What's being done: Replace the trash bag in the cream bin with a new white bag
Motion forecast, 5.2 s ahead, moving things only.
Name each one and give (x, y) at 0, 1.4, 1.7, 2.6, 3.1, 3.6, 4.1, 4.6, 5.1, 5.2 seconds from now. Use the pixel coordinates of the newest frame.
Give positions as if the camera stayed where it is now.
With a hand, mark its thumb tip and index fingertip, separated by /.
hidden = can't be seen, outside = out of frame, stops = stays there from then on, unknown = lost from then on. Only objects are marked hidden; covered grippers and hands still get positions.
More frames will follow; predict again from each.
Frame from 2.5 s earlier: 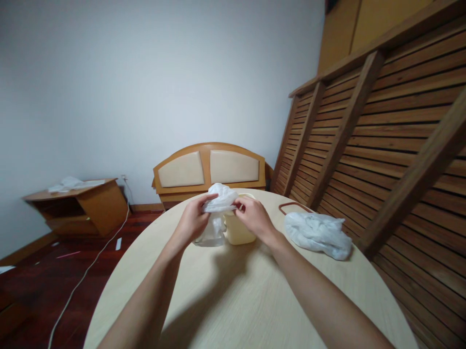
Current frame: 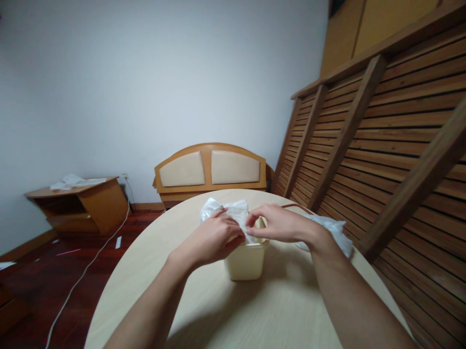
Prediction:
white plastic trash bag: (232, 215) (242, 231) (243, 237) (245, 246) (245, 243) (242, 247) (242, 250) (248, 251) stops
left hand: (243, 239)/(243, 244) (243, 223)/(249, 228) (212, 205)/(212, 207) (217, 217)/(215, 210) (220, 213)/(219, 215) (201, 233)/(206, 234) (231, 227)/(237, 222) (228, 238)/(223, 239) (230, 249)/(232, 248) (231, 248)/(233, 248)
right hand: (250, 232)/(246, 232) (248, 211)/(246, 200) (268, 211)/(259, 202) (258, 221)/(258, 210) (254, 210)/(256, 208) (257, 220)/(254, 214) (246, 234)/(241, 224) (267, 239)/(267, 238) (263, 242)/(261, 245) (266, 240)/(265, 244)

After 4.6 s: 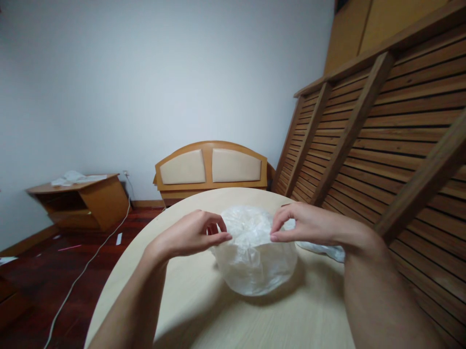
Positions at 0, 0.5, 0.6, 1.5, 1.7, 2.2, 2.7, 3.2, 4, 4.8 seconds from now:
white plastic trash bag: (252, 250) (253, 249) (252, 249) (241, 242) (239, 241) (240, 234) (236, 241) (232, 243) (232, 247) (243, 265)
small cream bin: (248, 258) (248, 258) (248, 258) (239, 266) (239, 268) hidden hidden hidden hidden hidden
left hand: (232, 236)/(226, 238) (234, 248)/(235, 247) (234, 247)/(236, 246) (224, 258)/(233, 254) (227, 267)/(233, 266) (217, 255)/(217, 257) (209, 230)/(213, 226) (206, 228)/(207, 232) (213, 237)/(215, 234) (221, 247)/(225, 245)
right hand: (272, 238)/(271, 237) (268, 241)/(266, 244) (270, 239)/(270, 243) (259, 250)/(255, 248) (260, 252)/(257, 251) (257, 256)/(256, 257) (247, 272)/(244, 274) (248, 270)/(247, 273) (249, 271)/(248, 274) (261, 242)/(255, 239)

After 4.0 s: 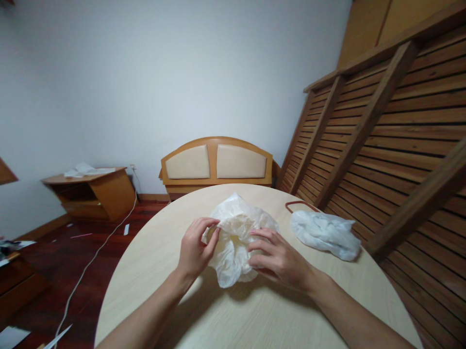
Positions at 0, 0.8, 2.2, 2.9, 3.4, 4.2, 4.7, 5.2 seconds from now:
white plastic trash bag: (237, 238) (247, 256) (244, 257) (247, 248) (256, 250) (246, 249) (252, 252) (247, 249)
small cream bin: hidden hidden hidden (254, 249) (260, 261) (252, 253) (252, 245) (247, 241)
left hand: (218, 228)/(220, 225) (226, 238)/(229, 236) (226, 237)/(230, 236) (232, 207)/(232, 213) (237, 211)/(237, 208) (224, 210)/(220, 221) (242, 197)/(238, 189) (228, 201)/(227, 201)
right hand: (253, 263)/(251, 265) (265, 235)/(259, 232) (259, 241)/(255, 234) (254, 211)/(248, 209) (249, 200)/(245, 201) (262, 214)/(262, 215) (257, 206)/(253, 207) (255, 204)/(249, 200)

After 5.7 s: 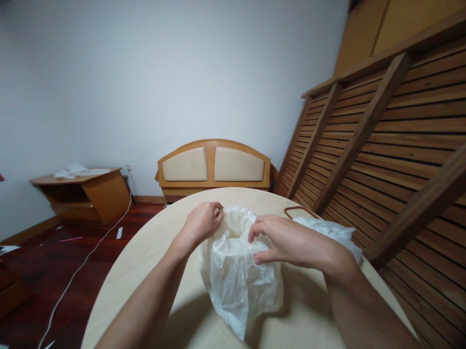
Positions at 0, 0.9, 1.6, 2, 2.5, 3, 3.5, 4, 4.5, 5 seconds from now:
white plastic trash bag: (240, 270) (236, 257) (234, 250) (241, 252) (249, 244) (250, 243) (247, 245) (250, 245) (252, 248) (263, 249)
small cream bin: (243, 259) (236, 251) (235, 248) (239, 248) (245, 243) (245, 242) (243, 242) (243, 243) (246, 245) (257, 246)
left hand: (218, 214)/(223, 215) (214, 211)/(216, 215) (213, 209)/(211, 210) (224, 213)/(218, 207) (236, 223)/(229, 212) (233, 226)/(233, 229) (228, 229)/(230, 231) (236, 230)/(231, 227) (235, 236)/(236, 238) (240, 243)/(241, 249)
right hand: (256, 257)/(250, 242) (238, 248)/(237, 241) (243, 248)/(245, 239) (249, 238)/(250, 238) (263, 228)/(260, 224) (263, 225)/(262, 230) (251, 229)/(248, 223) (251, 228)/(246, 221) (255, 229)/(252, 227) (272, 217)/(266, 210)

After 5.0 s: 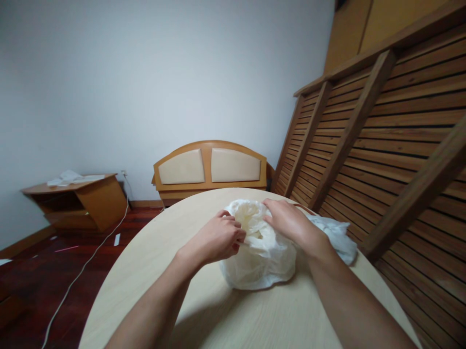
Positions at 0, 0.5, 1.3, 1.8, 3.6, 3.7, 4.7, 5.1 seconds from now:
white plastic trash bag: (258, 248) (256, 256) (244, 263) (242, 269) (249, 268) (248, 266) (245, 255) (247, 256)
left hand: (235, 243)/(236, 249) (238, 219)/(237, 209) (223, 219)/(222, 225) (225, 220)/(224, 229) (233, 219)/(235, 221) (229, 217)/(231, 219) (220, 214)/(220, 219) (219, 212)/(219, 217)
right hand: (266, 216)/(261, 209) (264, 212)/(253, 207) (251, 214)/(244, 213) (244, 236)/(242, 240) (248, 234)/(241, 234) (246, 241)/(241, 243) (257, 209)/(258, 201) (258, 203)/(256, 197)

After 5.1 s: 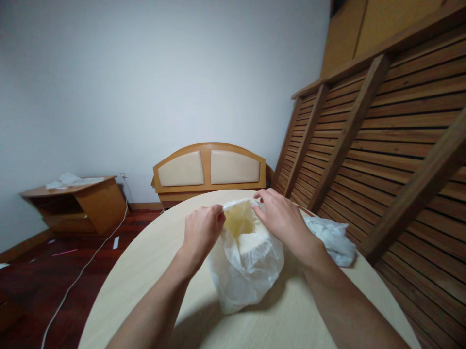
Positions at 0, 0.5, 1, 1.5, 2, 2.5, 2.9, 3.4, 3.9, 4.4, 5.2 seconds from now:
white plastic trash bag: (245, 258) (242, 263) (242, 260) (247, 273) (243, 276) (240, 268) (244, 255) (244, 254) (240, 251) (240, 253) (243, 265)
small cream bin: (245, 241) (243, 238) (243, 242) (249, 256) (244, 264) (240, 259) (241, 248) (241, 247) (240, 247) (240, 248) (243, 256)
left hand: (218, 214)/(218, 219) (219, 212)/(219, 215) (217, 213)/(217, 217) (225, 218)/(225, 224) (215, 219)/(214, 227) (222, 221)/(221, 213) (233, 229)/(235, 231) (232, 240)/(239, 224) (229, 235)/(235, 229) (244, 236)/(247, 237) (248, 250)/(239, 207)
right hand: (256, 205)/(254, 198) (235, 243)/(237, 254) (240, 209)/(238, 209) (248, 208)/(243, 205) (235, 219)/(237, 220) (231, 243)/(233, 243) (245, 232)/(241, 230) (252, 232)/(247, 231) (256, 232)/(246, 220) (256, 216)/(247, 205) (243, 216)/(240, 204)

